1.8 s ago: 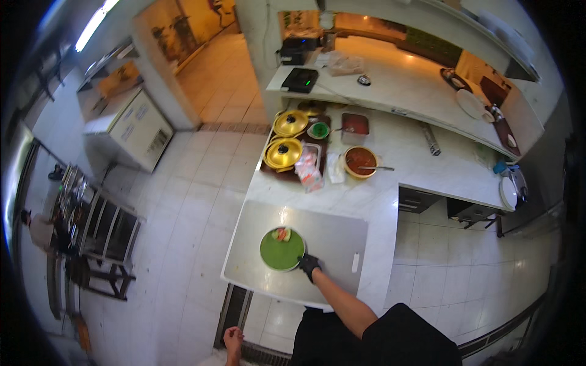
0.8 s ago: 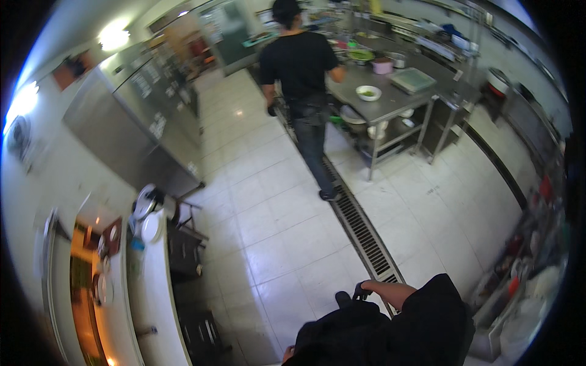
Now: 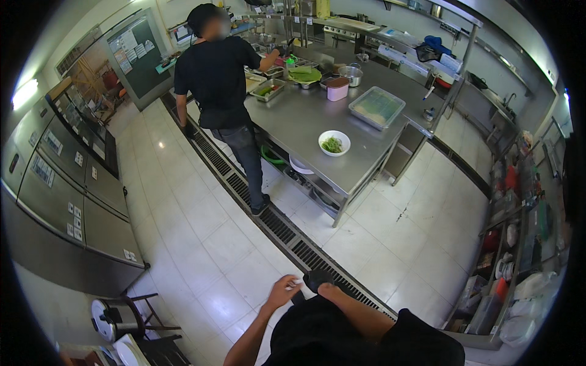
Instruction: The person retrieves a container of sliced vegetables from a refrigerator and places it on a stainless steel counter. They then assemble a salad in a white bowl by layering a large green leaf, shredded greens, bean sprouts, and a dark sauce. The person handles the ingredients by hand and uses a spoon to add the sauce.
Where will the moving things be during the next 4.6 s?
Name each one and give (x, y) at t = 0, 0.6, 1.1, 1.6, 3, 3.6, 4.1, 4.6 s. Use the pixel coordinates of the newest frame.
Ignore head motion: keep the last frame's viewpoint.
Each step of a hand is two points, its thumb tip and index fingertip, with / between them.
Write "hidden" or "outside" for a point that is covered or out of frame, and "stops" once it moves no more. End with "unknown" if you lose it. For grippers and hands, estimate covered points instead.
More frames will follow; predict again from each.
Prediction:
left hand: (301, 286)/(297, 280) (280, 174)/(277, 173) (253, 160)/(250, 159) (203, 150)/(201, 152) (213, 157)/(217, 156) (259, 147)/(257, 148) (250, 137)/(249, 137) (249, 143)/(248, 144)
right hand: (305, 282)/(310, 280) (276, 201)/(279, 205) (248, 190)/(251, 193) (202, 174)/(207, 177) (248, 174)/(251, 178) (240, 205)/(240, 207) (237, 213)/(237, 214) (248, 206)/(248, 208)

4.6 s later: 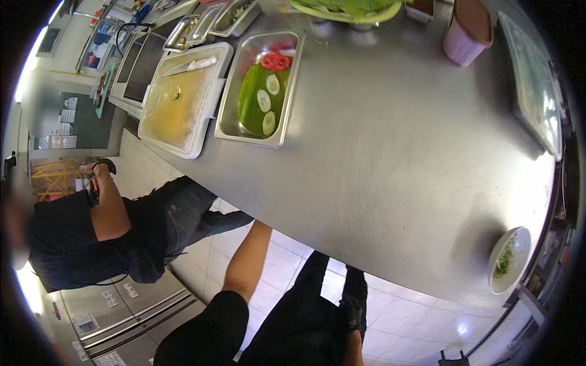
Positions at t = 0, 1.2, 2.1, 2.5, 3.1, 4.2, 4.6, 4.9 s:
white plate: hidden (425, 187) (439, 166) (439, 166) (439, 166) (444, 188) (445, 194) (442, 196)
round banana leaf: hidden outside outside outside (449, 80) (434, 189) (440, 195) (441, 198)
clear plastic lid: (531, 82) (531, 82) (531, 82) (531, 82) (531, 82) (528, 92) (526, 56) (519, 40)
left hand: (285, 182)/(284, 178) (233, 234)/(242, 225) (184, 189)/(186, 180) (211, 142)/(213, 127) (320, 131)/(324, 113) (415, 176)/(401, 177) (420, 169)/(408, 182) (423, 173)/(409, 185)
right hand: (345, 300)/(343, 295) (440, 211)/(431, 213) (343, 25)/(358, 9) (384, 10)/(409, 12) (484, 107)/(475, 114) (551, 161)/(552, 166) unknown

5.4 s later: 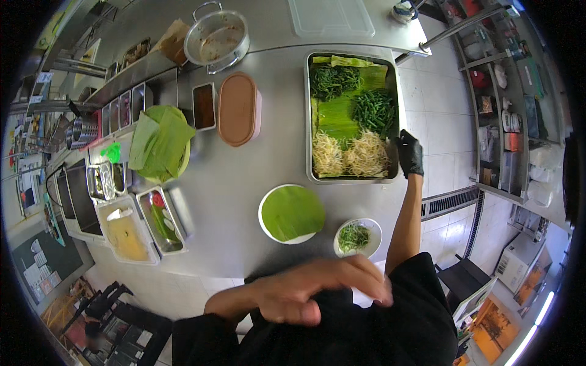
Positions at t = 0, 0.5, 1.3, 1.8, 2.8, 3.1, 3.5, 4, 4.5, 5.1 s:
bunch of stringy greens: hidden hidden (372, 53) (436, 71) (290, 207) (287, 208) (285, 211) (284, 215) stops
bunch of stringy greens: hidden hidden hidden hidden hidden hidden hidden hidden (347, 87) (367, 68)
left hand: (311, 316)/(380, 300) (245, 346)/outside (263, 225)/(254, 215) (272, 215)/(261, 207) (270, 212)/(266, 206) (270, 214)/(267, 208) (268, 217)/(264, 210) (272, 224)/(264, 214) stops
right hand: (396, 139)/(402, 132) (350, 86)/(355, 79) (412, 36)/(410, 24) (540, 68)/(527, 42) (302, 217)/(304, 205) (290, 222)/(288, 213) (299, 212)/(301, 200) (287, 237)/(286, 224) (348, 89)/(354, 82) (386, 61)/(386, 53)

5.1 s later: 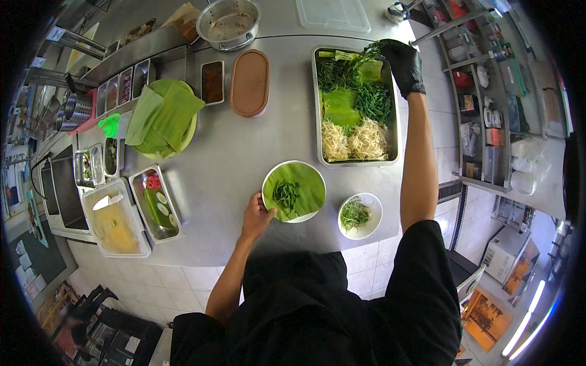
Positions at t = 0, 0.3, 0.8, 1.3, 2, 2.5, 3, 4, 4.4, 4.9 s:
bunch of stringy greens: (286, 195) (286, 195) (286, 195) (286, 195) (286, 195) (286, 195) (286, 195) (284, 191) (299, 184) (347, 76)
bunch of stringy greens: (365, 56) (396, 37) (344, 148) (290, 188) (287, 190) (287, 190) (287, 190) (283, 188) (299, 181) (346, 74)
left hand: (275, 209)/(265, 194) (273, 205)/(266, 192) (273, 201)/(266, 187) (274, 204)/(266, 190) (269, 182)/(261, 179) (266, 186)/(264, 180) (265, 182)/(260, 179) (268, 182)/(265, 179) (270, 182)/(266, 177) (265, 187)/(260, 183)
right hand: (383, 50)/(382, 43) (419, 36)/(416, 27) (367, 149)/(359, 134) (304, 208)/(302, 199) (329, 187)/(327, 179) (336, 68)/(346, 60) (360, 55)/(361, 53) (281, 198)/(280, 184) (296, 184)/(295, 175) (344, 81)/(349, 65)

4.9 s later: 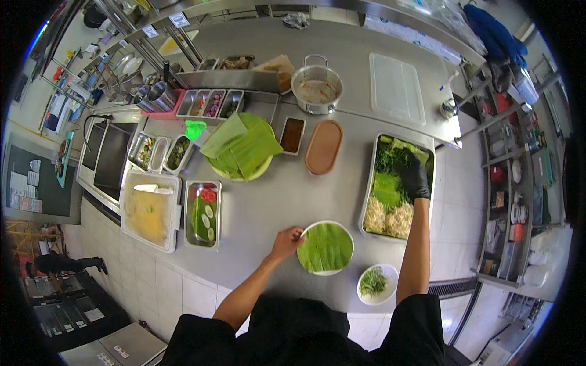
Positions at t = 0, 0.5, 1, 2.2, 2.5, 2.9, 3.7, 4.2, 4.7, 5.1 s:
round banana leaf: (325, 247) (326, 248) (326, 248) (325, 247) (296, 242) (272, 245) (266, 256) (264, 256) (264, 257) (259, 257)
crumpled brown wiping paper: hidden hidden (248, 68) (336, 263) (315, 271) (260, 253) (274, 268) (277, 234) (248, 250) (264, 226)
left hand: (305, 237)/(301, 233) (288, 220)/(279, 220) (293, 221)/(282, 220) (306, 244)/(299, 244) (275, 240)/(273, 243) (257, 260)/(249, 239) (256, 256)/(252, 239) (261, 266)/(242, 245) (260, 267)/(236, 245) (261, 267)/(237, 245)
right hand: (396, 166)/(403, 153) (300, 67)/(303, 62) (244, 67)/(246, 63) (339, 257)/(332, 253) (309, 275)/(312, 267) (263, 257)/(262, 248) (278, 274)/(272, 266) (272, 250)/(268, 241) (257, 251)/(249, 245) (268, 239)/(262, 230)

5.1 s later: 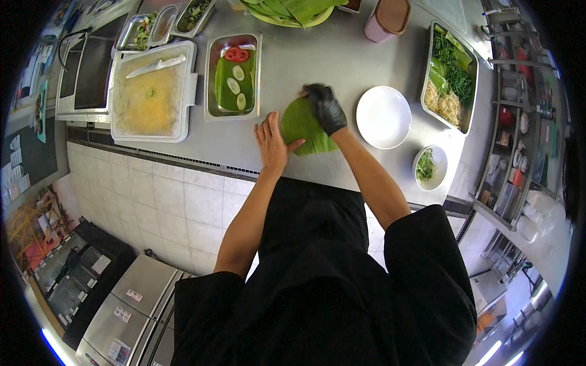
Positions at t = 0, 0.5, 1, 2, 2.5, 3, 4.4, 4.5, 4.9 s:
crumpled brown wiping paper: (307, 92) (297, 122) (323, 121) (333, 130) (295, 130) (276, 113) (331, 99) (327, 100) (346, 77)
left hand: (306, 141)/(278, 112) (304, 141)/(289, 117) (303, 144)/(281, 125) (320, 161)/(319, 140) (328, 169)/(326, 145) (336, 171)/(328, 144) (311, 155)/(309, 142) (307, 151)/(306, 138) (293, 110)/(289, 93)
right hand: (311, 108)/(304, 96) (312, 122)/(307, 111) (326, 127)/(321, 118) (338, 138)/(333, 127) (302, 127)/(295, 124) (286, 123)/(275, 118) (335, 106)/(330, 101) (333, 112)/(327, 105) (354, 84)/(359, 72)

